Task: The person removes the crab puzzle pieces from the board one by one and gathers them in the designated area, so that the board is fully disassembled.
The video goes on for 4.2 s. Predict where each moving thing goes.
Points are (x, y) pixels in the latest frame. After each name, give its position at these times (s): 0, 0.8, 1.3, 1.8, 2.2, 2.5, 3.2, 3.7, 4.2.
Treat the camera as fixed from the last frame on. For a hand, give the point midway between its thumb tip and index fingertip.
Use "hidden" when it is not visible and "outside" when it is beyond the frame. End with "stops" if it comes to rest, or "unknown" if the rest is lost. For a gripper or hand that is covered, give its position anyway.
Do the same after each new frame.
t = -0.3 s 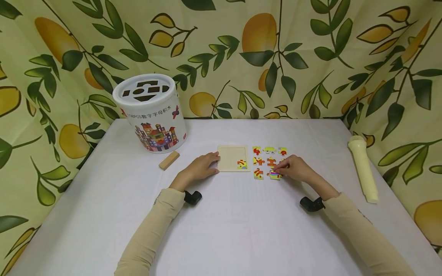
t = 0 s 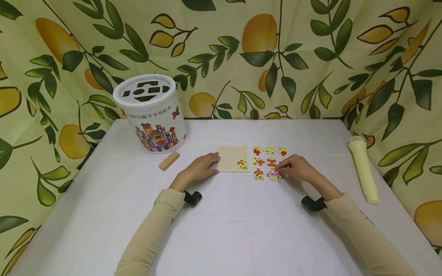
yellow corner puzzle piece with red stripes: (242, 164) (242, 164) (242, 165) (243, 164) (242, 164) (242, 164) (269, 161) (290, 174) (289, 177)
right hand: (281, 172) (244, 161) (242, 165) (243, 165) (244, 165) (246, 162) (273, 159) (295, 172) (297, 172)

